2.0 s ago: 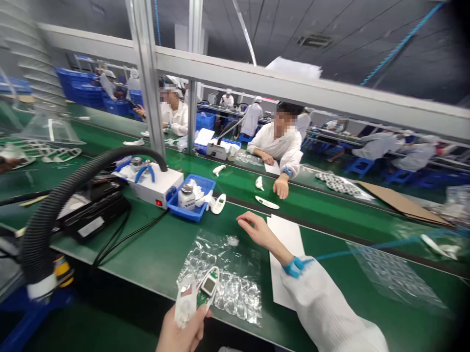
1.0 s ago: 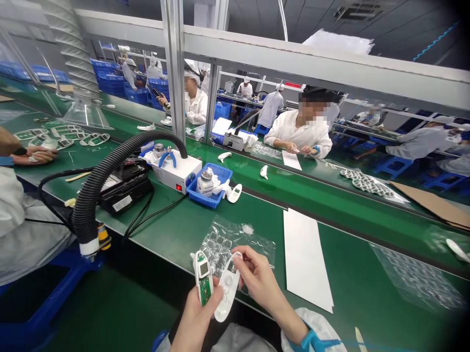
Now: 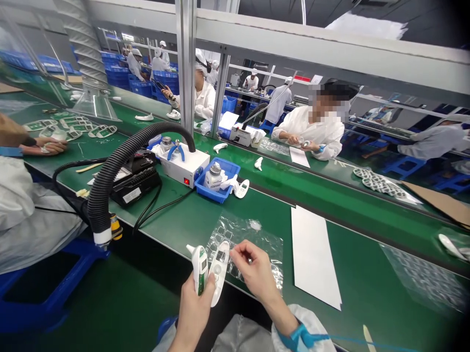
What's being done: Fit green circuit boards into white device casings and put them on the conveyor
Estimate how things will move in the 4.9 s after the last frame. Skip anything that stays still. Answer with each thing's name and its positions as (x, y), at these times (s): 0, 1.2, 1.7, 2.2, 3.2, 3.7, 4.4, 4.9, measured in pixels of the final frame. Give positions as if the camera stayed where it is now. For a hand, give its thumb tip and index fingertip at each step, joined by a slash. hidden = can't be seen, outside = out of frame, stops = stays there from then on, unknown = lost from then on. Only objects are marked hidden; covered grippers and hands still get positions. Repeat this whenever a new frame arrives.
white device casing with green circuit board: (200, 270) (182, 277) (71, 295) (79, 284) (101, 305) (104, 314) (159, 290) (235, 319)
white oval front cover: (219, 272) (203, 272) (105, 270) (102, 271) (126, 296) (144, 309) (165, 297) (245, 323)
small clear display window: (228, 252) (204, 256) (100, 261) (97, 262) (123, 277) (141, 285) hidden hidden
left hand: (215, 271)/(213, 269) (203, 277)/(203, 277) (57, 283)/(91, 277) (64, 278)/(95, 281) (89, 296)/(119, 292) (93, 305)/(120, 288) (164, 291)/(166, 272) unknown
right hand: (234, 248)/(236, 259) (199, 268)/(198, 277) (113, 245)/(104, 269) (109, 249)/(101, 273) (132, 276)/(116, 296) (154, 286)/(132, 304) (156, 312)/(154, 292) (248, 307)/(228, 292)

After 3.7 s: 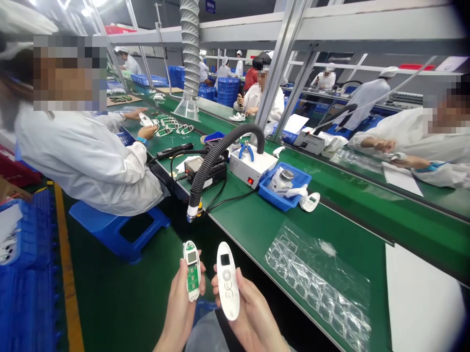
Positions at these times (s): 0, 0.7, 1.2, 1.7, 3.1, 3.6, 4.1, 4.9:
white device casing with green circuit board: (192, 270) (261, 276) hidden hidden outside outside outside outside
white oval front cover: (228, 281) (243, 280) outside hidden (417, 349) (414, 348) (421, 351) (413, 340)
small clear display window: (225, 260) hidden hidden hidden (416, 327) (413, 326) (418, 328) hidden
left hand: (187, 259)/(200, 255) (241, 274)/(237, 258) unknown
right hand: (237, 266)/(217, 272) (238, 289)/(232, 271) (345, 336)/(307, 306) outside/(428, 338) (435, 329)/(439, 339) (431, 327)/(434, 337) (430, 328)/(431, 337) (441, 329)/(426, 324)

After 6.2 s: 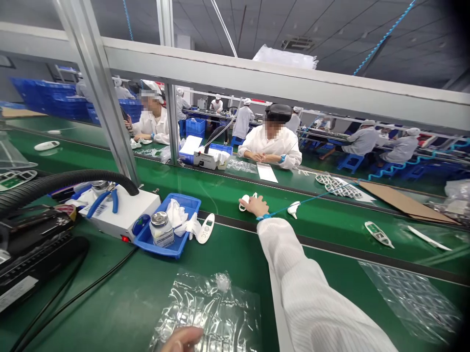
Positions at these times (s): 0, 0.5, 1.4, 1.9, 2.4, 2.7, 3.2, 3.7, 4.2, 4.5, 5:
white device casing with green circuit board: (250, 199) (225, 224) hidden hidden hidden hidden hidden hidden hidden hidden hidden
white oval front cover: (243, 203) (233, 213) outside outside outside outside outside outside outside outside outside
small clear display window: hidden hidden hidden hidden hidden (186, 313) (180, 326) outside outside outside outside
right hand: (248, 203)/(252, 200) (237, 223)/(237, 226) outside outside (222, 283)/(224, 292) (191, 305)/(191, 315) (184, 323)/(182, 332) outside outside outside outside

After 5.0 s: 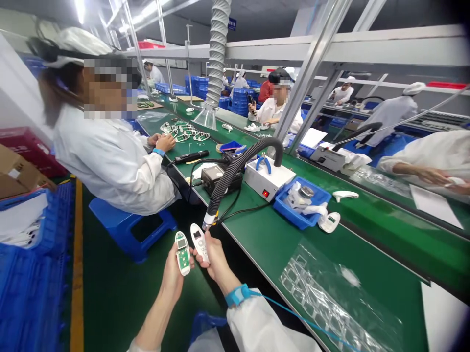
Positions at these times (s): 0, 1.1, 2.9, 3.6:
white device casing with green circuit board: (182, 253) (211, 274) outside outside
white oval front cover: (200, 243) (243, 283) outside outside
small clear display window: (197, 235) (242, 266) hidden hidden
left hand: (179, 240)/(191, 246) (211, 263)/(217, 263) outside outside
right hand: (204, 227)/(196, 243) (252, 273)/(235, 278) outside outside

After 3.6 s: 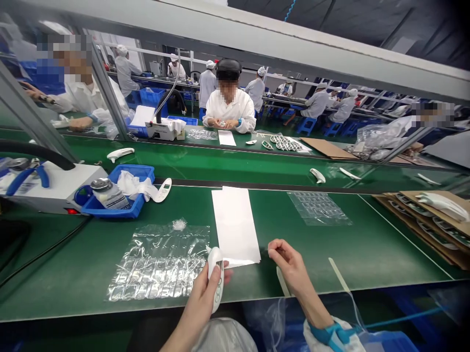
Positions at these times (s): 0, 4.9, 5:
white device casing with green circuit board: (214, 278) (160, 154) (160, 154)
white oval front cover: hidden (145, 201) (131, 228)
right hand: (267, 250)/(269, 255) (159, 185)/(162, 185) (153, 202)/(154, 204)

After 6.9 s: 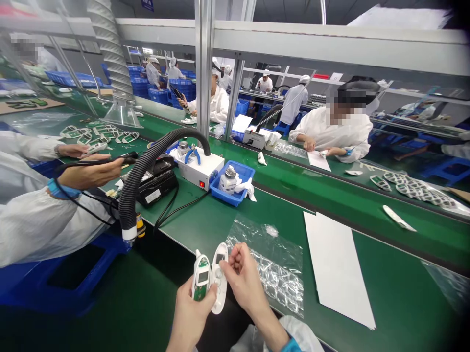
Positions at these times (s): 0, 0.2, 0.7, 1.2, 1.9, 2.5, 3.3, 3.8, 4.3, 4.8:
white device casing with green circuit board: (201, 277) (181, 280) (115, 277) (103, 282) (133, 305) (171, 290) (277, 335) (292, 324) (303, 316) (298, 317)
white oval front cover: (219, 278) (200, 273) (131, 264) (123, 268) (161, 298) (183, 295) (288, 343) (300, 332) (309, 323) (304, 324)
small clear display window: (220, 259) (200, 256) (127, 256) (120, 259) (160, 277) hidden hidden hidden hidden hidden
left hand: (219, 284)/(212, 292) (199, 280)/(194, 286) (107, 264)/(128, 268) (92, 272)/(119, 277) (124, 290)/(150, 288) (178, 286)/(179, 271) unknown
right hand: (221, 263)/(230, 261) (197, 267)/(197, 272) (136, 245)/(130, 266) (129, 250)/(124, 273) (167, 280)/(151, 301) (182, 307)/(178, 283) (290, 332)/(264, 310) (356, 314)/(338, 306) (363, 292)/(362, 298) (368, 295)/(369, 303)

